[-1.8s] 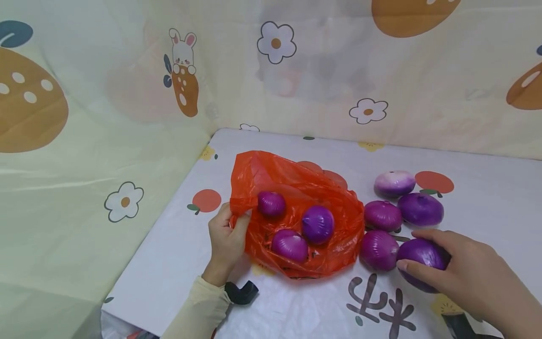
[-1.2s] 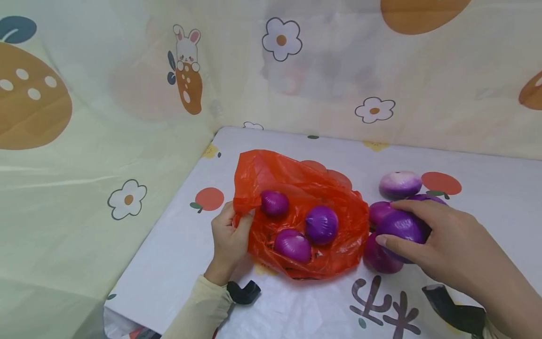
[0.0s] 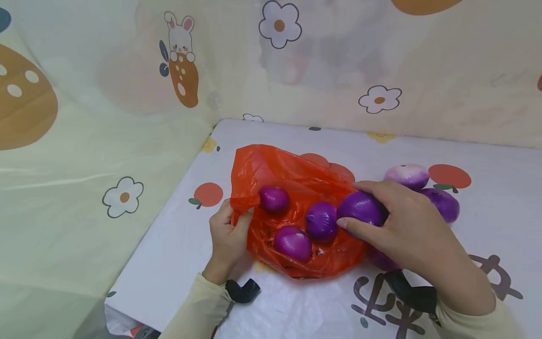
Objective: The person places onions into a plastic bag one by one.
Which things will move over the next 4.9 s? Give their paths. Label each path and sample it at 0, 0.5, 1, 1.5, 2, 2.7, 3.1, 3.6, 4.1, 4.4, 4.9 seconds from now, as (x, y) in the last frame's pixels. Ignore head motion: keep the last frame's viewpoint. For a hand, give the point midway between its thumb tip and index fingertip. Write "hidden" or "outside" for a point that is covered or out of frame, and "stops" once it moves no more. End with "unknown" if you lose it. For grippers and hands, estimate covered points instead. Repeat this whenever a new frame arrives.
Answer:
purple onion with white patch: (361, 214) (344, 217) (334, 221) (327, 222) (326, 221) (325, 221) (312, 220) (303, 212) (295, 205) stops
right hand: (353, 204) (337, 208) (328, 214) (323, 218) stops

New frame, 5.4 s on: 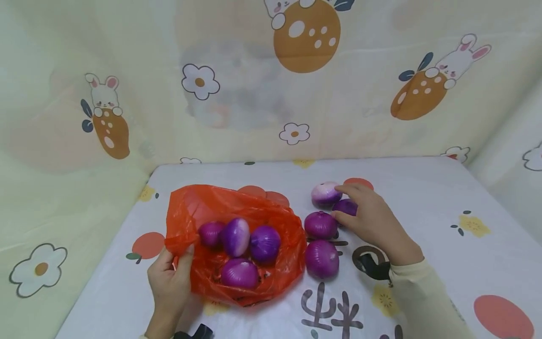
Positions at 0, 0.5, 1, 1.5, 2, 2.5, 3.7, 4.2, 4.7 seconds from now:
large dark purple onion: (346, 209) (345, 211) (346, 210) (349, 206) (346, 203) (340, 202) (319, 212) (308, 218) (295, 227)
right hand: (342, 201) (347, 205) (348, 206) (349, 203) (345, 201) (339, 200) (316, 208) (307, 215) (294, 225)

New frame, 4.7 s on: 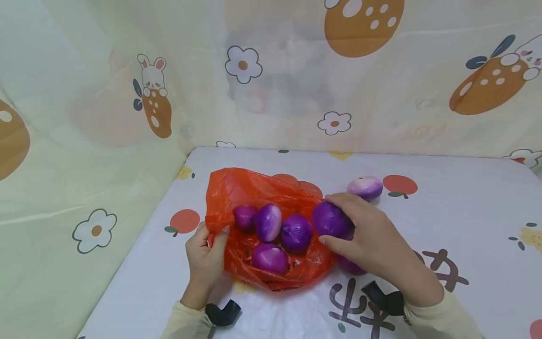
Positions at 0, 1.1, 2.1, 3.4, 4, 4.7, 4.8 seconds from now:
large dark purple onion: (332, 219) (275, 226) (272, 230) (278, 232) stops
right hand: (330, 217) (281, 226) (277, 230) (336, 228) (350, 241) (346, 250) (346, 250)

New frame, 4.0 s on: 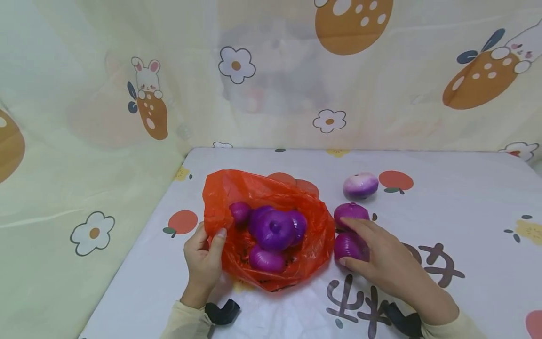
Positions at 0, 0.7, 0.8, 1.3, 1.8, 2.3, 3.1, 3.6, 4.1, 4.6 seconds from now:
magenta onion: (349, 249) (348, 253) (348, 253) (351, 248) (349, 240) (340, 225) (326, 212) (315, 206) (303, 205) (299, 204)
right hand: (346, 238) (343, 246) (342, 246) (345, 243) (344, 235) (335, 221) (322, 208) (310, 203) (300, 201) (296, 200)

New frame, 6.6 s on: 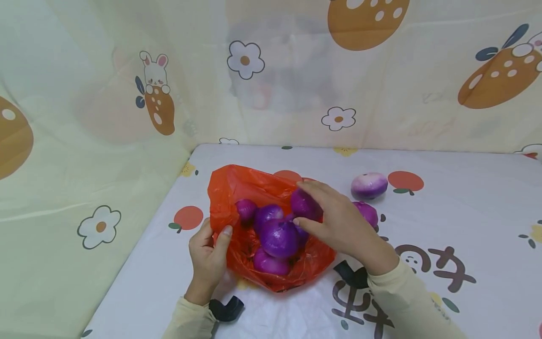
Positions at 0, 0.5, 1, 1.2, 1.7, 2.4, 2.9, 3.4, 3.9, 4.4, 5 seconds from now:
magenta onion: (365, 215) (365, 215) (365, 215) (365, 215) (358, 218) (361, 213) (362, 208) (361, 206) (358, 206) (355, 207) (349, 208)
right hand: (305, 201) (334, 190) (354, 199) (355, 203) (354, 209) (355, 205) (356, 201) (355, 198) (353, 195) (351, 194) (348, 194)

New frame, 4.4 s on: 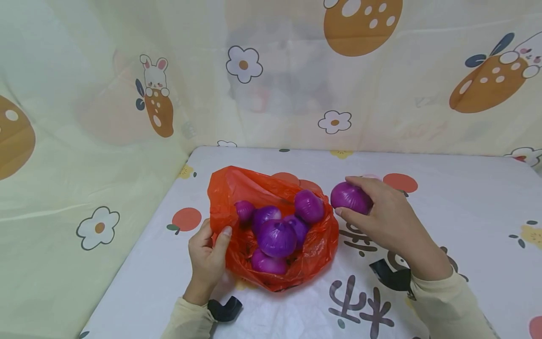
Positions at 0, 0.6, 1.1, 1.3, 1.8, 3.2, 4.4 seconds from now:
magenta onion: (350, 199) (346, 198) (338, 196) (332, 196) (320, 196) (284, 198) (281, 205)
right hand: (348, 195) (345, 195) (336, 193) (331, 193) (320, 192) (285, 196) (282, 200)

